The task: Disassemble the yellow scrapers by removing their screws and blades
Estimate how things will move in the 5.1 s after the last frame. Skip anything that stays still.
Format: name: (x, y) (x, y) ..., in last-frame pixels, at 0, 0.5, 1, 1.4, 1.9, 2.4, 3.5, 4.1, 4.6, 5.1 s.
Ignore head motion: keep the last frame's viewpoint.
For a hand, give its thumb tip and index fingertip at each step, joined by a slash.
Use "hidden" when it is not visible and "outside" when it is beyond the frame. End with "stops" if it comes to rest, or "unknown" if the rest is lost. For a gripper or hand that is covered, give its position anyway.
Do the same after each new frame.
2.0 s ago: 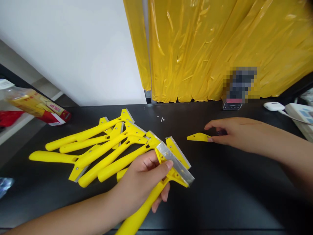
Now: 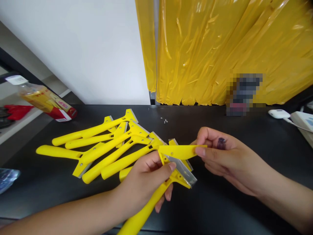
yellow scraper: (156, 195) (156, 192) (157, 193) (157, 193) (154, 199) (193, 194) (160, 185) (156, 182) (153, 179) (153, 184)
yellow cover plate: (182, 151) (175, 155) (169, 160) (169, 161) (170, 159) (206, 211) (181, 161) (173, 157) (170, 152) (170, 155)
metal scraper blade: (182, 168) (183, 170) (173, 153) (171, 152) (173, 151) (212, 208) (185, 154) (177, 150) (173, 143) (171, 146)
small screwdriver with dark red handle: (222, 143) (215, 164) (204, 175) (204, 168) (204, 164) (212, 160) (180, 129) hidden hidden (204, 149)
left hand: (177, 161)/(177, 169) (176, 159)/(176, 163) (173, 158)/(173, 166) (172, 158)/(172, 165) (178, 167)/(174, 174) (178, 183)/(191, 178) (177, 161)/(180, 171) (171, 154)/(174, 167) (168, 151)/(171, 161) (175, 158)/(175, 167)
right hand: (195, 150)/(202, 152) (186, 161)/(183, 160) (182, 171)/(180, 169) (179, 168)/(186, 179) (178, 176)/(190, 178) (186, 168)/(196, 178) (178, 127)/(169, 121) (178, 144)/(182, 149) (191, 143)/(195, 161) (186, 156)/(189, 167)

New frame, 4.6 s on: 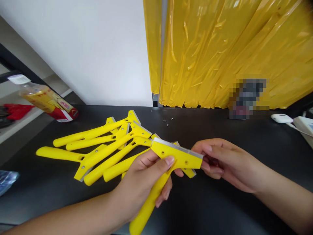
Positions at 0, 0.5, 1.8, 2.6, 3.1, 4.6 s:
yellow scraper: (159, 185) (159, 190) (164, 194) (161, 192) (151, 178) (153, 188)
yellow cover plate: (177, 157) (176, 160) (179, 170) (175, 166) (164, 146) (169, 154)
metal scraper blade: (179, 148) (176, 150) (181, 162) (177, 157) (165, 141) (171, 148)
small screwdriver with dark red handle: hidden (211, 154) (195, 122) (194, 124) (206, 125) (207, 167)
small silver screw: (172, 119) (172, 119) (172, 119) (173, 120) (177, 125) (180, 156)
left hand: (174, 155)/(177, 166) (181, 163)/(181, 171) (184, 173)/(179, 196) (179, 168)/(177, 188) (170, 149)/(166, 165) (175, 158)/(170, 174)
right hand: (198, 148)/(201, 166) (193, 161)/(196, 172) (195, 122)/(190, 119) (191, 124)/(186, 121) (210, 125)/(203, 122) (214, 184)/(199, 173)

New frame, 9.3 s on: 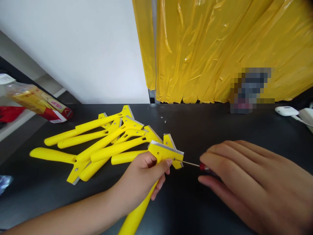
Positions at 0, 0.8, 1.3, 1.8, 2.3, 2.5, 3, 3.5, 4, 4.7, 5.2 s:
yellow scraper: (149, 192) (153, 188) (158, 195) (156, 195) (164, 211) (162, 201) (164, 200) (162, 198) (162, 197) (162, 195) (159, 192)
metal scraper blade: (167, 147) (173, 147) (188, 161) (184, 157) (203, 183) (197, 171) (198, 174) (196, 174) (195, 172) (195, 171) (187, 161)
small screwdriver with dark red handle: (204, 167) (182, 128) (175, 116) (175, 116) (192, 155) (197, 152) (195, 156) (207, 136) (183, 106) (180, 109) (186, 109)
small silver screw: (175, 159) (181, 159) (192, 178) (189, 173) (205, 205) (199, 191) (200, 192) (198, 192) (197, 189) (197, 189) (191, 175)
left hand: (171, 159)/(167, 174) (165, 149)/(174, 166) (175, 160)/(180, 170) (167, 158)/(174, 168) (187, 180)/(188, 188) (183, 172)/(182, 180) (183, 173)/(181, 172) (180, 171)/(184, 174) (181, 169)/(182, 175) (181, 168)/(183, 174) (174, 160)/(178, 166)

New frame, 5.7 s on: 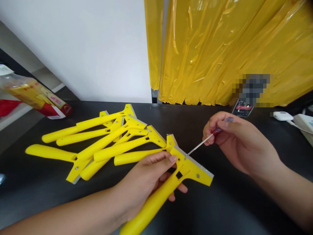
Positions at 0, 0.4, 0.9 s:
small screwdriver with dark red handle: (214, 133) (217, 142) (219, 155)
right hand: (216, 121)/(212, 128) (220, 136)/(215, 137) (224, 155)/(218, 153)

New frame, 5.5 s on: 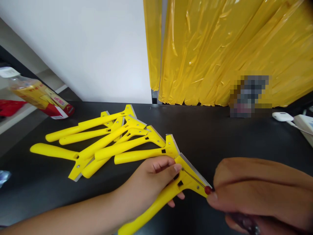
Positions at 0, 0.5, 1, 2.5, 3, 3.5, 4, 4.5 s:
yellow scraper: (165, 196) (167, 195) (160, 190) (172, 118) (176, 122) stops
metal scraper blade: (196, 170) (192, 163) (181, 139) (193, 116) (199, 121) (196, 119) stops
small screwdriver with dark red handle: hidden (216, 184) (221, 168) (214, 132) (221, 132) (223, 128) (255, 134) (224, 142)
small silver screw: (198, 187) (195, 177) hidden hidden hidden hidden hidden hidden
small silver screw: hidden (182, 163) (175, 148) hidden hidden hidden hidden hidden
yellow scraper: (148, 153) (148, 153) (148, 153) (148, 153) (148, 153) (150, 156) (159, 181) (169, 171)
left hand: (186, 164)/(188, 176) (186, 167)/(187, 172) (176, 160)/(177, 152) (179, 120)/(192, 110) (176, 129)/(181, 114) (141, 166)/(146, 159) (177, 165)/(174, 154) (183, 145)/(183, 153)

